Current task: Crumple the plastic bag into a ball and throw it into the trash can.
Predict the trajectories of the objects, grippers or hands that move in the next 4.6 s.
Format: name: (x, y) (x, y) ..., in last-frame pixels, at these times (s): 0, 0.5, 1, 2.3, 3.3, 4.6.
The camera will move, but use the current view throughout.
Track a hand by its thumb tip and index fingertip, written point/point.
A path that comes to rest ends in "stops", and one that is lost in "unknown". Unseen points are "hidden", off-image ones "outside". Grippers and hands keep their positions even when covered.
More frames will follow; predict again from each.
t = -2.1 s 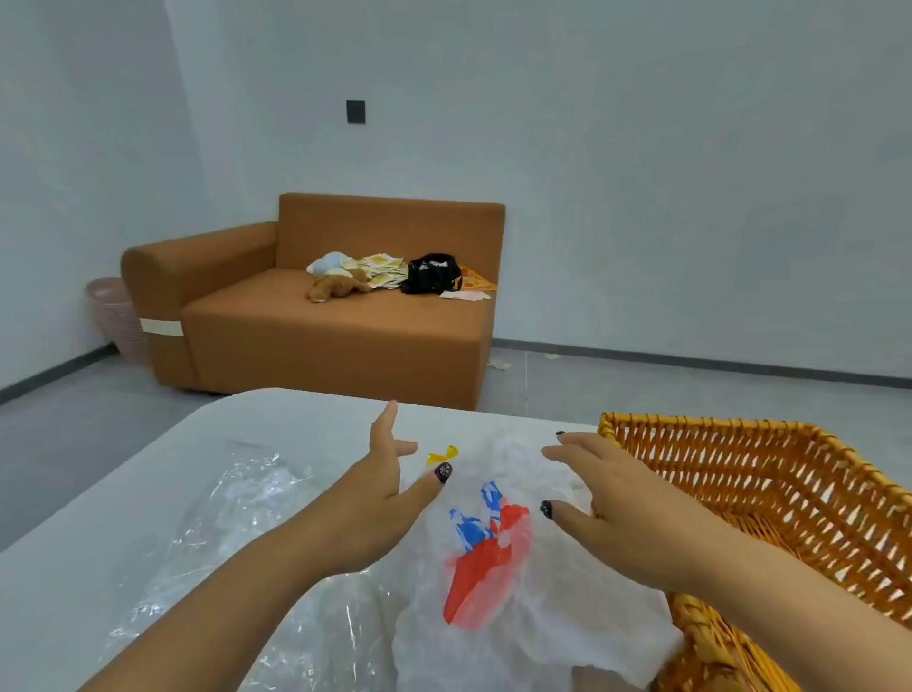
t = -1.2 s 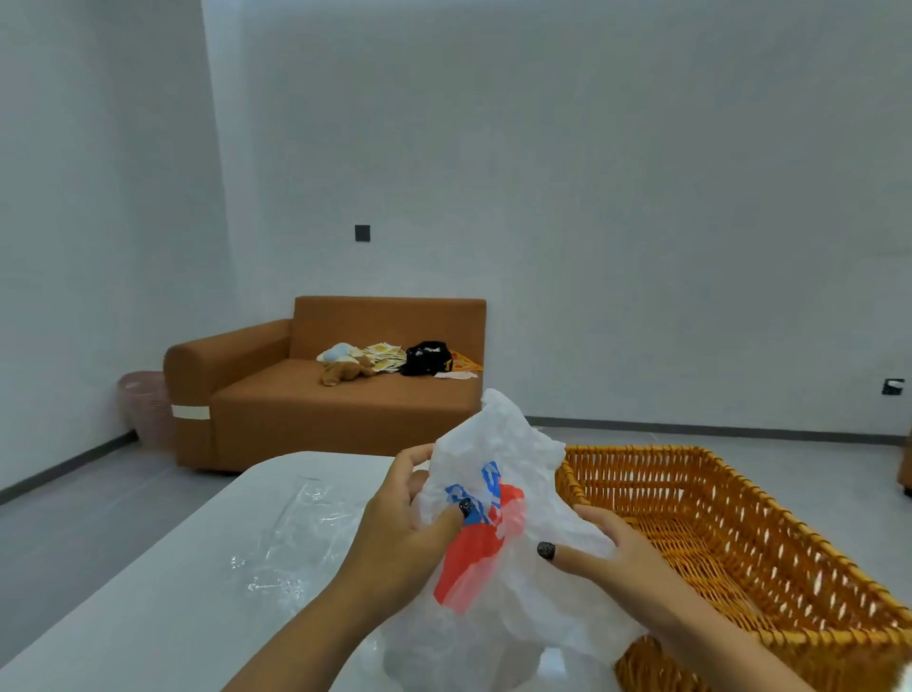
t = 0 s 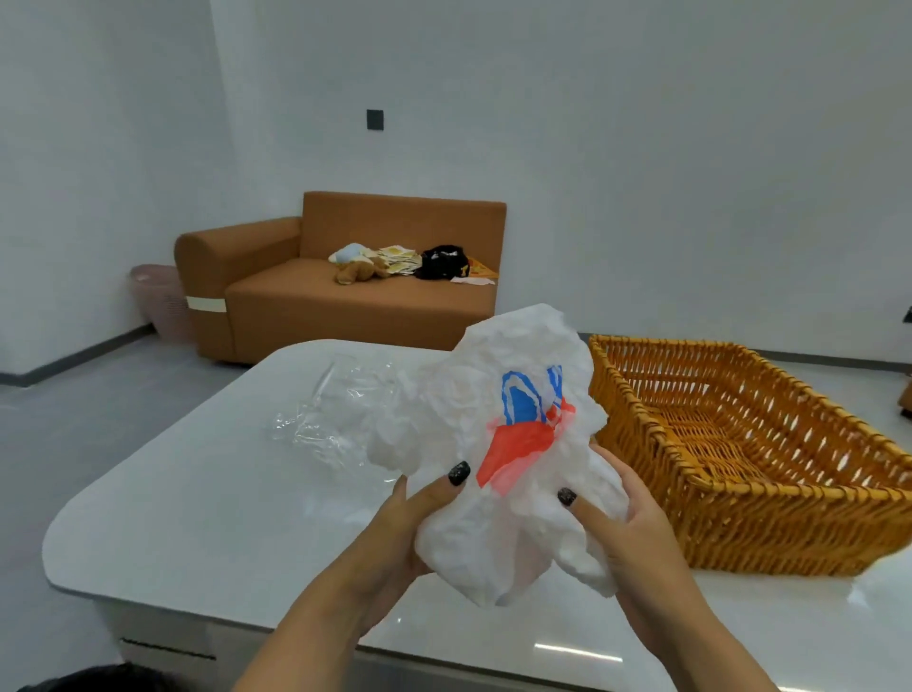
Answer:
white plastic bag with red and blue print: (499, 449) (509, 461) (500, 499) (429, 516) (487, 511) (522, 532)
left hand: (473, 477)/(476, 461) (476, 502)/(478, 483) (439, 513)/(422, 511) (445, 509)/(462, 503) (496, 514)/(506, 516) (529, 574)/(514, 516)
right hand: (555, 488)/(577, 437) (538, 535)/(534, 493) (573, 563)/(564, 494) (480, 659)/(452, 552) (518, 579)/(519, 503) (520, 549)/(534, 543)

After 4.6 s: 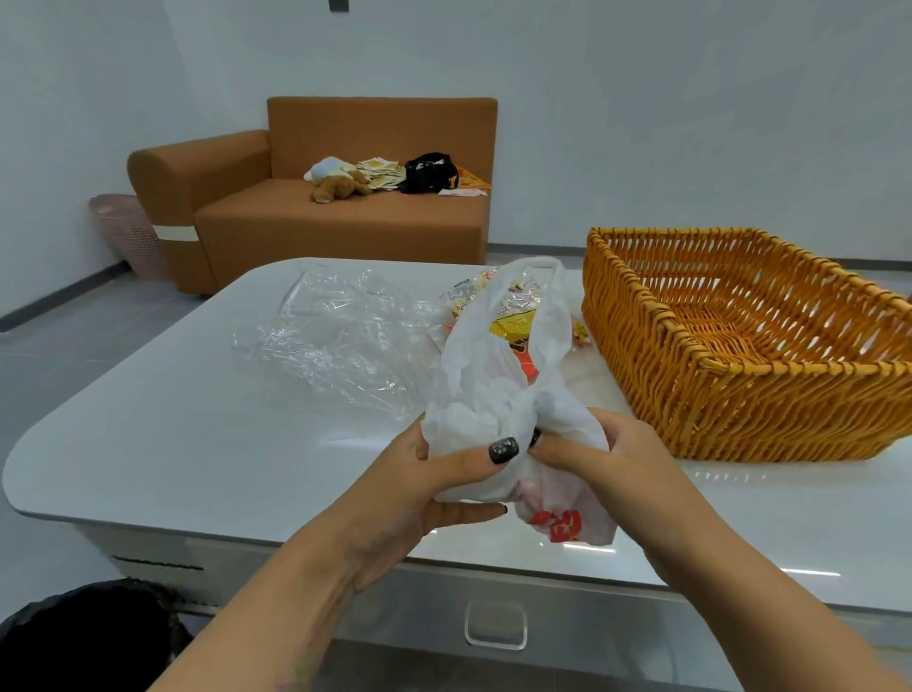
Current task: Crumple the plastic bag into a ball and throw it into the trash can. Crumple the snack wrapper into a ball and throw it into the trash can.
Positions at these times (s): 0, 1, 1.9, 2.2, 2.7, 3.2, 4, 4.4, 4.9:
white plastic bag with red and blue print: (510, 421) (451, 445) (457, 473) (391, 493) outside outside outside stops
left hand: (517, 462)/(503, 409) (452, 420)/(474, 400) (409, 513)/(422, 443) (351, 572)/(341, 473) (93, 690)/(86, 641) outside (168, 654)/(136, 640) (266, 565)/(259, 516) (474, 465)/(467, 430)
right hand: (507, 438)/(525, 434) (488, 507)/(458, 433) (528, 513)/(493, 468) (439, 516)/(455, 443) (171, 618)/(142, 593) outside/(162, 642) (198, 652)/(232, 596) (260, 628)/(284, 548) (530, 479)/(540, 431)

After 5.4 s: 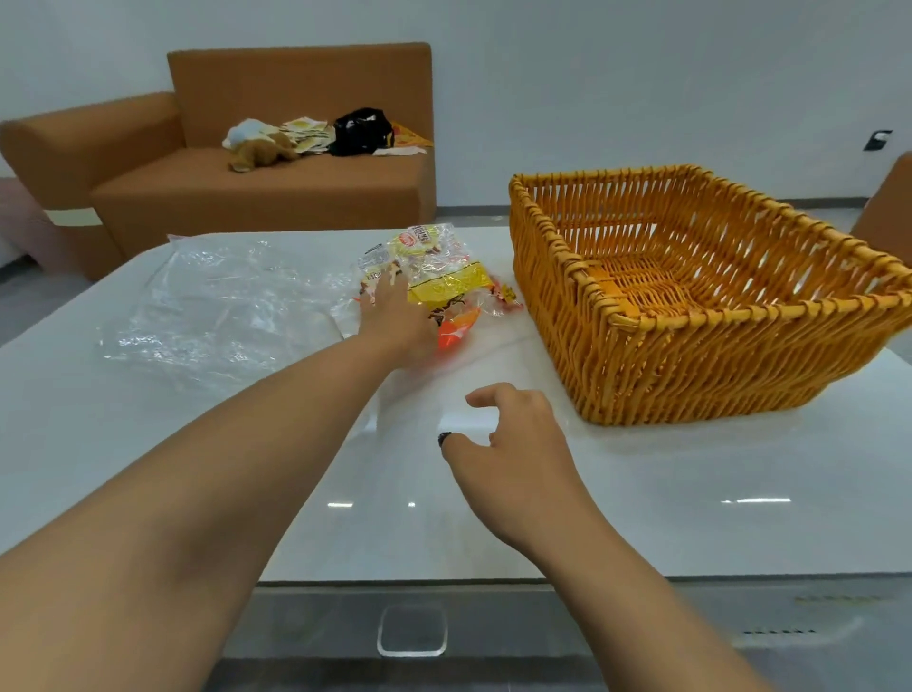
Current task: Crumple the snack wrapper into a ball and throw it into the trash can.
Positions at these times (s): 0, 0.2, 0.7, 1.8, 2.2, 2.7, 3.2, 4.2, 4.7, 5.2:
yellow and clear snack wrapper: (432, 268) (420, 276) (413, 251) (290, 488) (288, 448) (349, 465) (312, 505) (334, 533) (346, 526) (386, 479)
left hand: (430, 325)/(423, 335) (420, 335)/(410, 336) (320, 297)/(321, 263) (159, 405)/(314, 405) (216, 435)/(248, 440) (288, 476)/(316, 470) (190, 404)/(320, 437) (287, 515)/(319, 469) (279, 503)/(331, 502) (289, 537)/(350, 509)
right hand: (452, 428)/(466, 387) (445, 426)/(462, 386) (458, 434)/(482, 391) (303, 543)/(313, 397) (362, 465)/(421, 391) (378, 490)/(374, 418) (367, 564)/(265, 525) (324, 550)/(334, 490) (339, 543)/(340, 501) (381, 491)/(351, 450)

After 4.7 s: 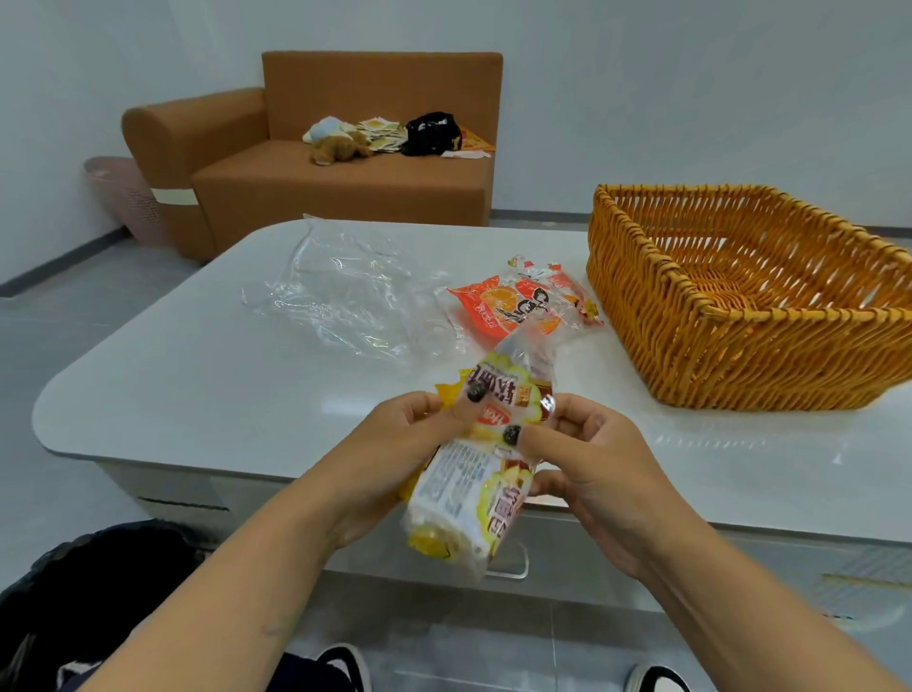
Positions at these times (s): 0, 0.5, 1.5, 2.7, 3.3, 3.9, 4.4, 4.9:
yellow and clear snack wrapper: (482, 449) (513, 418) (469, 418) (380, 408) (222, 455) outside (119, 625) (133, 620)
left hand: (485, 403)/(492, 420) (484, 429)/(502, 429) (480, 427)/(471, 401) (426, 394)/(444, 414) (357, 418)/(375, 408) (118, 555)/(130, 523) (169, 638)/(135, 637) (184, 595)/(106, 608)
right hand: (507, 444)/(503, 418) (546, 408)/(538, 372) (496, 448)/(507, 391) (447, 449)/(437, 390) (393, 482)/(401, 449) (192, 601)/(211, 565) (224, 619)/(195, 612) (271, 592)/(243, 580)

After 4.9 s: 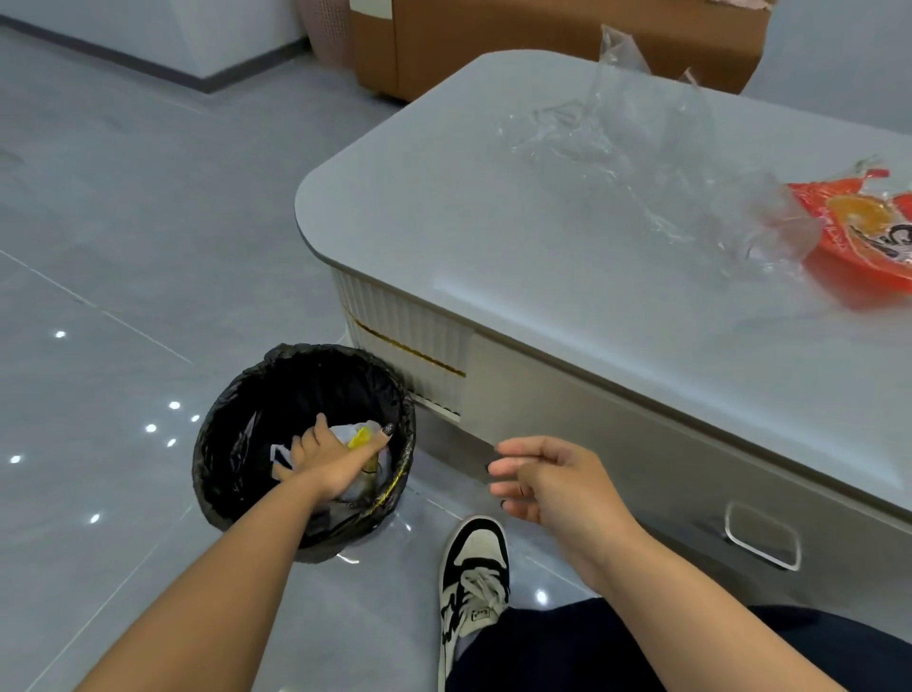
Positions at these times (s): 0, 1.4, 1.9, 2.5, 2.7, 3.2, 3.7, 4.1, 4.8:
yellow and clear snack wrapper: (363, 442) hidden hidden (489, 527) stops
red-orange and clear snack wrapper: (862, 228) (862, 228) (868, 221) outside outside (871, 468) (875, 495) (879, 428) (857, 375)
left hand: (389, 430)/(316, 413) (905, 344)/outside (894, 246)/(887, 253) outside outside outside outside outside outside
right hand: (522, 478)/(497, 455) outside outside outside outside outside outside outside outside

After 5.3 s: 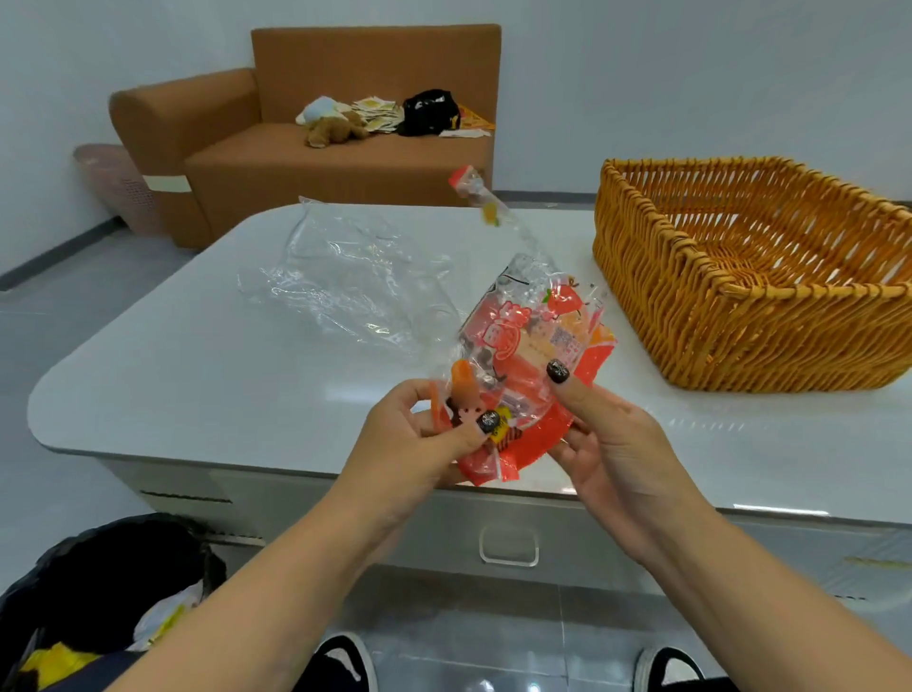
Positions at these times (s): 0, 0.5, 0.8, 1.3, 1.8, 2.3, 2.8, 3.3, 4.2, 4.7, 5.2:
red-orange and clear snack wrapper: (523, 368) (533, 421) (523, 443) (531, 416) (536, 474) (515, 460) (536, 439) (543, 415) (490, 412) (500, 418) (506, 426)
left hand: (486, 428)/(465, 396) (488, 438)/(491, 425) (492, 434)/(491, 450) (493, 438)/(510, 390) (471, 394)/(498, 431) (485, 449)/(468, 398) (494, 412)/(494, 415) (482, 427)/(518, 390) (471, 438)/(471, 417) (490, 417)/(467, 402) (487, 454)/(483, 416)
right hand: (556, 375)/(529, 367) (567, 413)/(557, 374) (554, 430)/(536, 391) (560, 426)/(533, 388) (552, 447)/(536, 433) (573, 429)/(524, 395) (544, 421)/(566, 416) (564, 401)/(577, 403) (542, 454)/(502, 397) (528, 441)/(531, 410) (515, 446)/(537, 403)

